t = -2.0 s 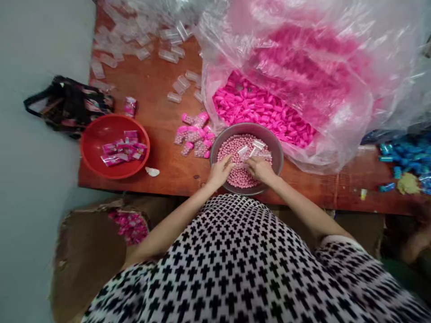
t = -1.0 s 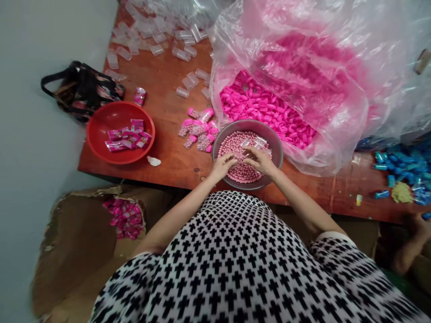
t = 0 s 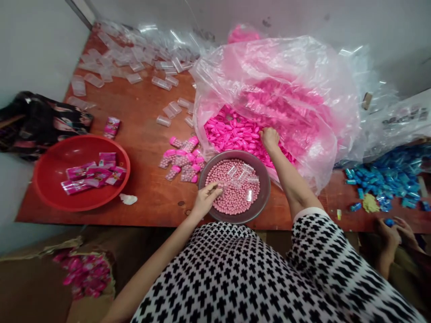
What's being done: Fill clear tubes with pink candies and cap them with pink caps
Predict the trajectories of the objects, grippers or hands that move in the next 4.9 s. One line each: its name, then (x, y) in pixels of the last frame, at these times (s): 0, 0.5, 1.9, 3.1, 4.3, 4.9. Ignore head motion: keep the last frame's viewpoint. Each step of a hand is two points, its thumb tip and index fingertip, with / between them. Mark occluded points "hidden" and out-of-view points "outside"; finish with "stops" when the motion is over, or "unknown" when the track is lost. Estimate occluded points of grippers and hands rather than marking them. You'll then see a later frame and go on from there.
clear plastic tube: (217, 188) (222, 174) (238, 183) (223, 189) hidden hidden
pink flip cap: hidden (261, 136) (245, 182) (228, 188) hidden hidden
left hand: (222, 189)/(222, 183) (227, 172)/(229, 168) (244, 185)/(246, 180) (224, 191)/(229, 185) (202, 192)/(202, 184) (216, 183)/(218, 176)
right hand: (262, 132)/(262, 133) (260, 137)/(258, 133) (247, 188)/(243, 179) (229, 187)/(226, 190) (220, 188)/(218, 187) (226, 188)/(226, 182)

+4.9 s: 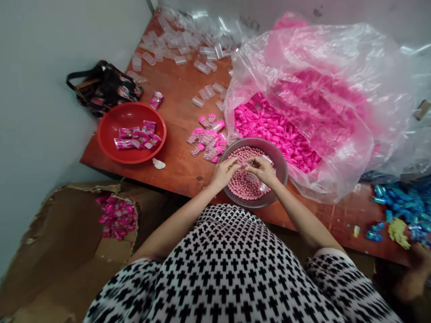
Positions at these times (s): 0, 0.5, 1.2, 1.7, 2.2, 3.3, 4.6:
clear plastic tube: (243, 165) (244, 159) hidden hidden hidden (240, 163) (265, 147)
candy tube with pink cap: (218, 126) (218, 126) (220, 118) (222, 142) (227, 146) hidden hidden
left hand: (236, 162)/(238, 156) (214, 118)/(210, 118) (214, 115)/(216, 112) (218, 138)/(220, 136) (222, 142)/(222, 140) (239, 167)/(238, 158) (267, 149)/(268, 146)
right hand: (244, 168)/(245, 164) (243, 162)/(242, 157) (223, 102)/(218, 113) (222, 126)/(216, 136) (237, 135)/(217, 149) (242, 164)/(246, 164) (277, 153)/(276, 148)

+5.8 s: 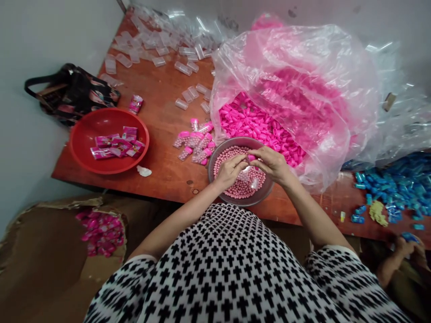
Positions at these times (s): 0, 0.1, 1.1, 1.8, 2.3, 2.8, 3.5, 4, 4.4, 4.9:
clear plastic tube: (244, 161) (244, 160) (238, 161) (235, 165) (217, 148) hidden hidden hidden hidden hidden
pink flip cap: (251, 158) (251, 158) (246, 157) (239, 162) (220, 144) hidden hidden hidden hidden hidden
clear plastic tube: hidden hidden hidden hidden hidden (251, 161) (238, 167) (227, 170) (233, 166) (242, 168)
left hand: (247, 163)/(250, 157) (246, 163)/(250, 158) (237, 158)/(240, 152) (234, 164)/(239, 161) (214, 146)/(218, 142) (221, 154)/(223, 149) (237, 170)/(237, 163) (214, 164)/(214, 157) (231, 167)/(233, 163) (241, 171)/(242, 164)
right hand: (252, 163)/(248, 153) (251, 164)/(246, 155) (258, 167)/(254, 155) (240, 159)/(235, 161) (226, 143)/(222, 142) (252, 161)/(254, 158) (245, 165)/(242, 162) (226, 171)/(224, 172) (233, 172)/(232, 164) (246, 173)/(240, 167)

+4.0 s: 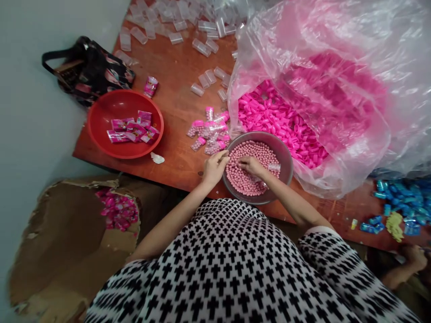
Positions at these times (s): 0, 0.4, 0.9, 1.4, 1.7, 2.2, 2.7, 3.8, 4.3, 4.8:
clear plastic tube: (240, 165) (248, 163) (258, 166) (251, 158) (250, 153) (276, 153) (266, 164) (257, 164) (229, 156) hidden
pink flip cap: hidden hidden hidden hidden (300, 126) (289, 149) (274, 163) (264, 163) (232, 151) hidden
left hand: (228, 159)/(229, 152) (246, 164)/(248, 159) (257, 169)/(257, 161) (256, 160)/(255, 155) (256, 154)/(256, 149) (276, 154)/(277, 150) (268, 164)/(272, 160) (255, 164)/(259, 158) (227, 153)/(231, 148) (193, 130)/(196, 125)
right hand: (239, 166)/(236, 167) (248, 169)/(247, 160) (263, 172)/(257, 165) (300, 135)/(298, 133) (299, 128)/(301, 126) (290, 152)/(284, 145) (274, 168)/(267, 157) (268, 160)/(256, 160) (230, 144)/(223, 154) (218, 128)/(216, 119)

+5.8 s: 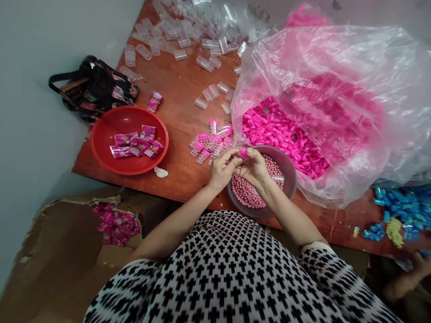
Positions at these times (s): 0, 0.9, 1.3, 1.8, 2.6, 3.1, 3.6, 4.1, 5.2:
clear plastic tube: hidden hidden (257, 179) (268, 180) (245, 181) (263, 179) (267, 184) (257, 174) (260, 171)
left hand: (240, 158)/(241, 153) (256, 176)/(256, 169) (255, 180)/(257, 175) (267, 180)/(266, 175) (240, 177)/(240, 170) (261, 183)/(260, 175) (267, 186)/(264, 178) (264, 176)/(260, 169) (269, 171)/(266, 166)
right hand: (245, 149)/(240, 152) (306, 159)/(302, 157) (265, 180)/(260, 175) (271, 186)/(269, 173) (244, 184)/(241, 181) (265, 188)/(263, 174) (271, 188)/(268, 185) (297, 140)/(294, 141) (294, 137)/(296, 134)

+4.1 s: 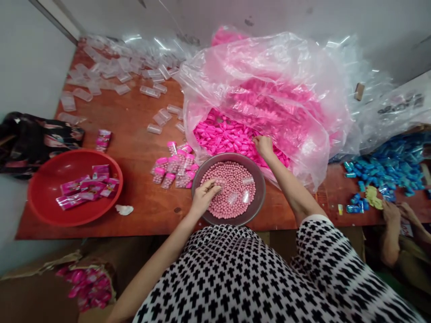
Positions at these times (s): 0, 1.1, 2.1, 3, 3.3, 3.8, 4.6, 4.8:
clear plastic tube: (216, 186) (214, 183) (227, 198) (216, 192) (221, 198) (214, 191) hidden hidden
pink flip cap: hidden (252, 140) (233, 197) (224, 189) (226, 194) (214, 185) hidden hidden
clear plastic tube: hidden hidden hidden hidden hidden hidden (231, 184) (221, 194)
left hand: (221, 186)/(220, 179) (220, 181)/(221, 175) (230, 200)/(234, 195) (216, 192)/(218, 182) (221, 197)/(225, 189) (208, 189)/(211, 180) (207, 200)/(208, 191) (202, 199)/(203, 190)
right hand: (253, 141)/(252, 141) (250, 138)/(253, 135) (230, 204)/(237, 200) (237, 195)/(233, 186) (226, 194)/(220, 195) (218, 182)/(212, 187) (229, 189)/(230, 188) (222, 198)/(219, 194)

